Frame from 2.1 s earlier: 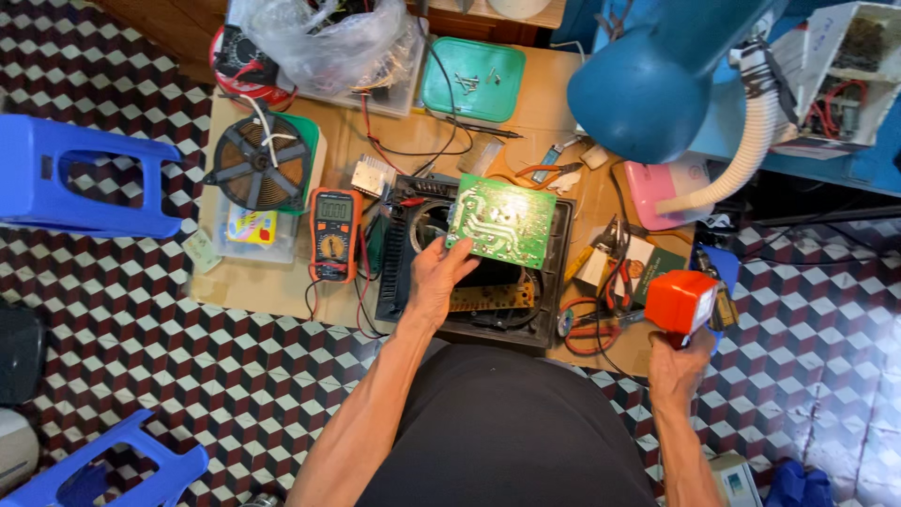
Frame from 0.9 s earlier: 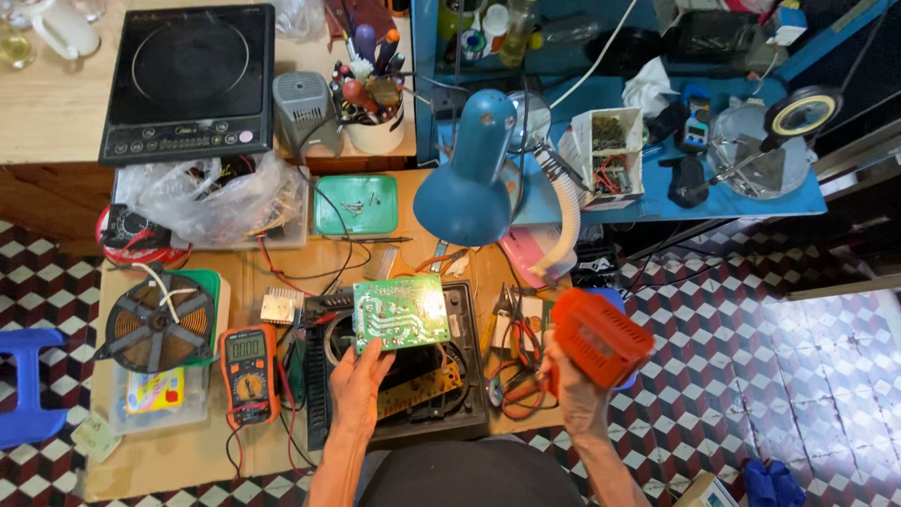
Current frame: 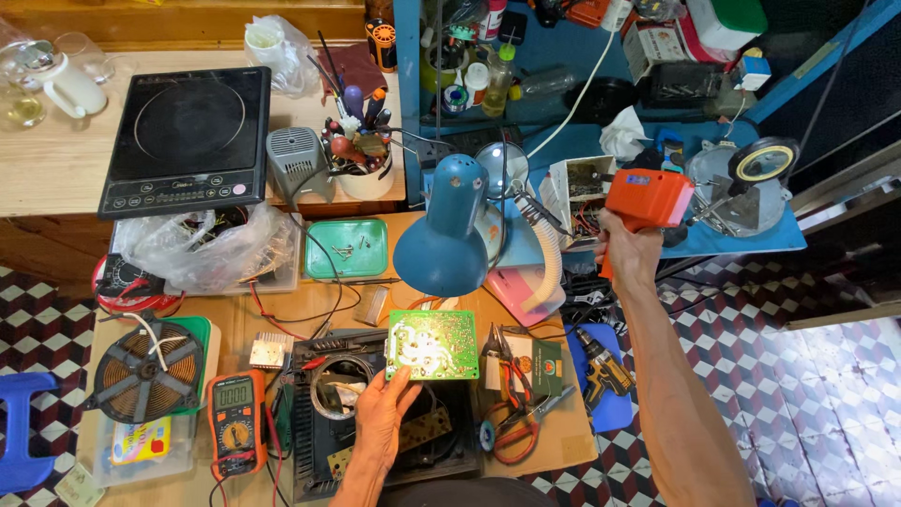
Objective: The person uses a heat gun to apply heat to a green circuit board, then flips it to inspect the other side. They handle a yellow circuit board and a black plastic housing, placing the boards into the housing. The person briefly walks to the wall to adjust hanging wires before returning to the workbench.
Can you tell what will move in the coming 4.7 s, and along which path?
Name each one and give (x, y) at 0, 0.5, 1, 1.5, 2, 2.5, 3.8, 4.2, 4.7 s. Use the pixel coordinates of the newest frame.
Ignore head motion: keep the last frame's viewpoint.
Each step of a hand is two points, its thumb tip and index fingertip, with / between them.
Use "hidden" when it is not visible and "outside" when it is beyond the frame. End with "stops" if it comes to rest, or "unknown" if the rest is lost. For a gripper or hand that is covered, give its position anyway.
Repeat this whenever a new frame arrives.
green circuit board: (432, 345) (410, 374) (369, 416) (371, 420) (377, 415) (372, 413) (412, 385) stops
orange soldering heat gun: (648, 200) (651, 333) (511, 434) (503, 434) (510, 431) (497, 441) (472, 418) (464, 414) (493, 440)
red-and-black-handled pliers: (511, 370) (511, 370) (511, 370) (511, 370) (511, 370) (511, 370) (511, 370) (557, 382) (663, 404)
left hand: (402, 372)/(408, 362) (385, 408)/(391, 395) (352, 455)/(353, 448) (353, 457)/(354, 450) (357, 449)/(359, 439) (348, 449)/(348, 439) (510, 431)/(504, 411) (495, 431)/(498, 421) (512, 458)/(511, 418)
right hand: (604, 212)/(607, 213) (606, 344)/(615, 338) (518, 445)/(529, 415) (510, 452)/(523, 417) (513, 450)/(530, 418) (532, 450)/(518, 414) (569, 409)/(581, 386) (551, 405)/(566, 392) (646, 440)/(631, 437)

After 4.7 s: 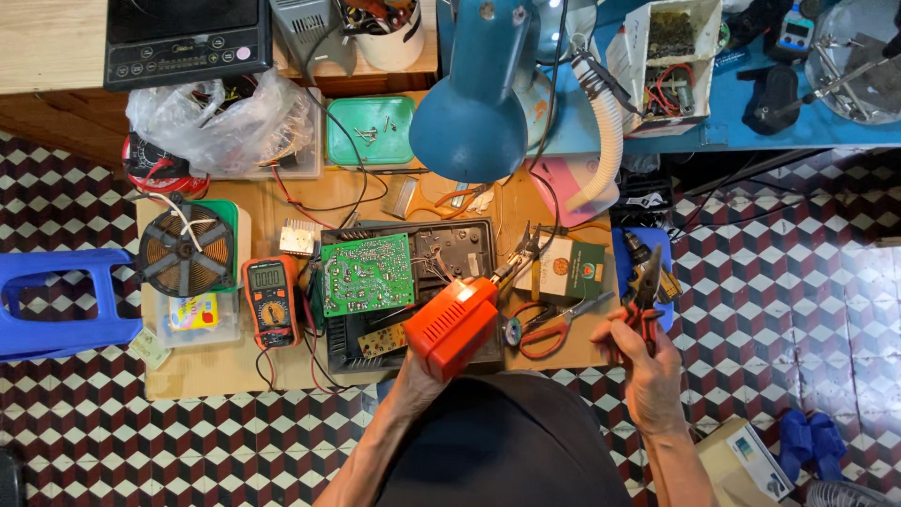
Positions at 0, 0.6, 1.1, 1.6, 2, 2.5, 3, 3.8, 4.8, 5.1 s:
orange soldering heat gun: (453, 325) (445, 334) (447, 331) (448, 331) (462, 337) (475, 350) (469, 348) (406, 311) stops
red-and-black-handled pliers: (641, 304) (537, 280) (539, 276) (543, 277) (557, 281) (571, 285) (564, 285) (508, 267) stops
left hand: (473, 343)/(474, 305) (473, 349)/(469, 311) (473, 348)/(470, 312) (474, 348)/(471, 311) (475, 342)/(464, 297) (484, 352)/(476, 297) (468, 339)/(475, 301) (437, 319)/(446, 306) (424, 316)/(441, 298) (422, 312)/(445, 300)
right hand: (621, 329)/(607, 323) (531, 297)/(528, 303) (536, 293)/(532, 301) (539, 294)/(538, 306) (554, 296)/(558, 310) (572, 301)/(575, 309) (565, 300)/(562, 307) (501, 281)/(496, 284) (498, 282)/(496, 269) (498, 281)/(498, 254)

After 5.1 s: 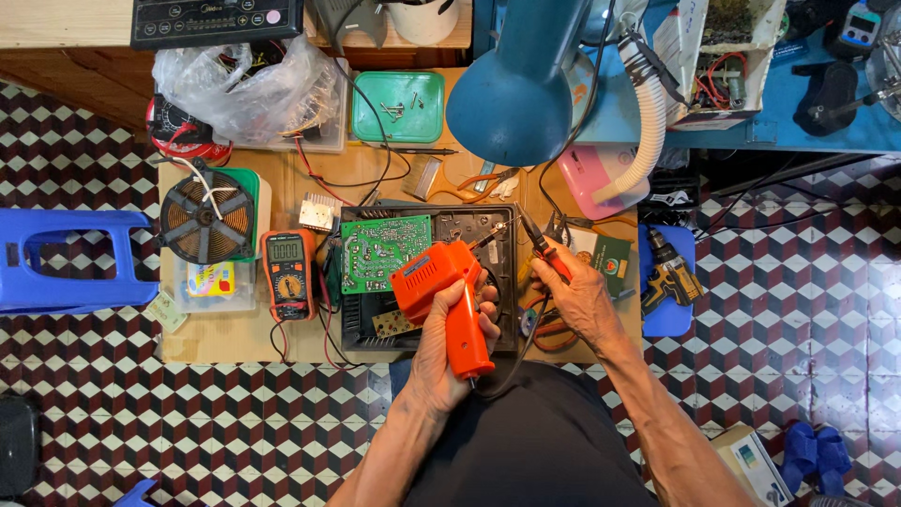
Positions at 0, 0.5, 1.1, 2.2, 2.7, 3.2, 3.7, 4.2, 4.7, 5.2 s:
orange soldering heat gun: (439, 284) (443, 282) (445, 280) (462, 305) (483, 336) (489, 343) (495, 350) (493, 349) (481, 344) (480, 341)
red-and-black-handled pliers: (546, 252) (548, 251) (558, 256) (591, 269) (610, 284) (627, 294) (630, 298) (634, 285) (598, 286) (602, 289)
left hand: (458, 282)/(481, 275) (457, 280)/(484, 275) (471, 284)/(487, 279) (497, 321)/(498, 291) (503, 334)/(492, 275) (495, 334)/(503, 280) (495, 340)/(513, 291) (502, 340)/(509, 288) (502, 343)/(490, 284) (503, 341)/(491, 284)
right hand: (536, 265)/(538, 239) (538, 264)/(541, 240) (548, 266)/(555, 252) (585, 284)/(570, 299) (606, 302)/(609, 322) (621, 307)/(629, 335) (627, 312)/(640, 338) (624, 298)/(623, 315) (591, 300)/(579, 315) (595, 305)/(588, 318)

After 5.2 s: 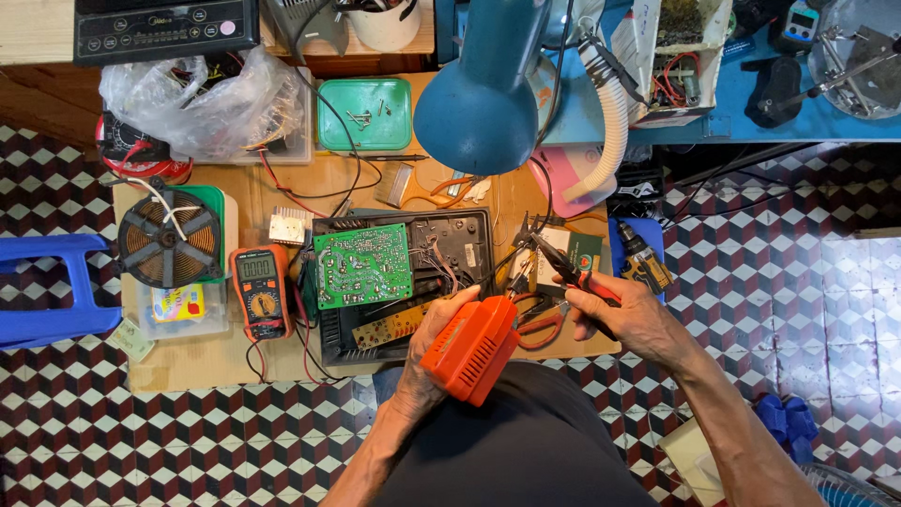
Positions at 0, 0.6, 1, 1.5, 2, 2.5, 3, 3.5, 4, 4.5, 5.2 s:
orange soldering heat gun: (472, 348) (471, 347) (471, 345) (474, 349) (467, 343) (461, 331) (553, 283) (580, 305) (502, 291) (442, 317) (456, 306)
red-and-black-handled pliers: (579, 277) (577, 279) (577, 278) (576, 281) (599, 264) (563, 254) (536, 261) (504, 269) (463, 280) stops
left hand: (493, 344)/(474, 290) (492, 345)/(472, 290) (493, 345)/(476, 293) (490, 347)/(471, 292) (483, 349)/(465, 292) (453, 328)/(469, 291) (529, 339)/(473, 266) (350, 344)/(352, 332) (329, 321)/(344, 314) (345, 303)/(349, 299) (350, 306)/(353, 305)
right hand: (574, 294)/(569, 307) (576, 294)/(566, 300) (576, 294)/(567, 301) (572, 297)/(583, 324) (585, 276)/(581, 295) (548, 269)/(575, 243) (544, 332)/(548, 275) (527, 323)/(535, 295) (484, 333)/(485, 317) (421, 341)/(405, 310) (429, 339)/(433, 301)

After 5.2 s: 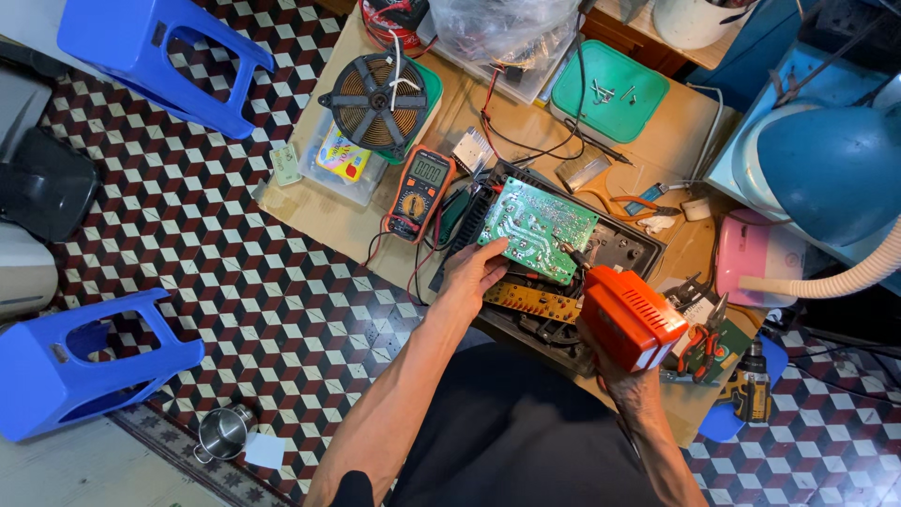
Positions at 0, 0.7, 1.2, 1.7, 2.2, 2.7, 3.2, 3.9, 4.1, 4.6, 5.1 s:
green circuit board: (538, 231) (590, 218) (612, 238) (614, 235) (616, 237) (616, 237) (615, 238) (606, 233) (603, 232) (602, 233) (616, 249)
orange soldering heat gun: (631, 320) (666, 349) (669, 353) (650, 345) (652, 342) (648, 344) (650, 344) (660, 330) (659, 329) (656, 326) (645, 351)
left hand: (502, 243)/(496, 241) (551, 226)/(537, 216) (579, 235)/(565, 225) (580, 233)/(568, 226) (580, 235)/(571, 228) (581, 235)/(570, 228) (578, 233)/(572, 228) (570, 230)/(562, 224) (569, 227)/(561, 222) (572, 227)/(563, 221) (587, 231)/(577, 225)
right hand: (581, 328)/(605, 298) (605, 337)/(621, 325) (611, 343)/(642, 322) (598, 341)/(601, 335) (599, 341)/(596, 343) (595, 344)/(593, 339) (597, 343)/(595, 342) (607, 329)/(606, 322) (607, 325)/(603, 316) (608, 326)/(599, 317) (595, 328)/(589, 323)

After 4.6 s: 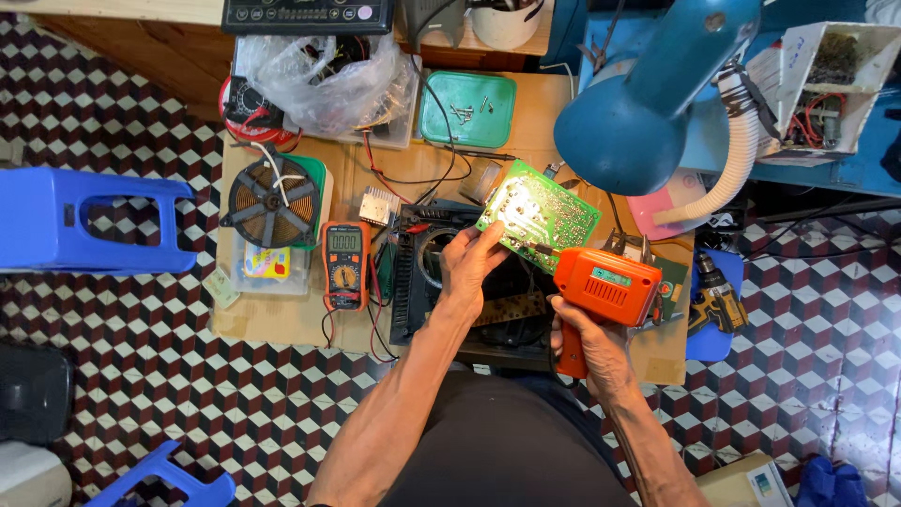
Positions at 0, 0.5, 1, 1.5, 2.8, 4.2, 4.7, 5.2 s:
green circuit board: (538, 217) (558, 223) (560, 232) (559, 235) (457, 250) (460, 246) stops
orange soldering heat gun: (604, 287) (600, 315) (595, 323) (595, 327) (504, 321) (505, 315) (509, 311) (492, 281)
left hand: (496, 227)/(495, 223) (512, 224)/(510, 220) (517, 227)/(515, 222) (515, 229)/(514, 224) (413, 255)/(419, 250) (417, 254)/(425, 250) stops
right hand: (558, 305)/(553, 299) (545, 313)/(543, 308) (541, 318)/(541, 312) (541, 322)/(542, 320) (461, 334)/(467, 333) (461, 330)/(470, 325) (465, 327)/(475, 320) (451, 300)/(461, 299)

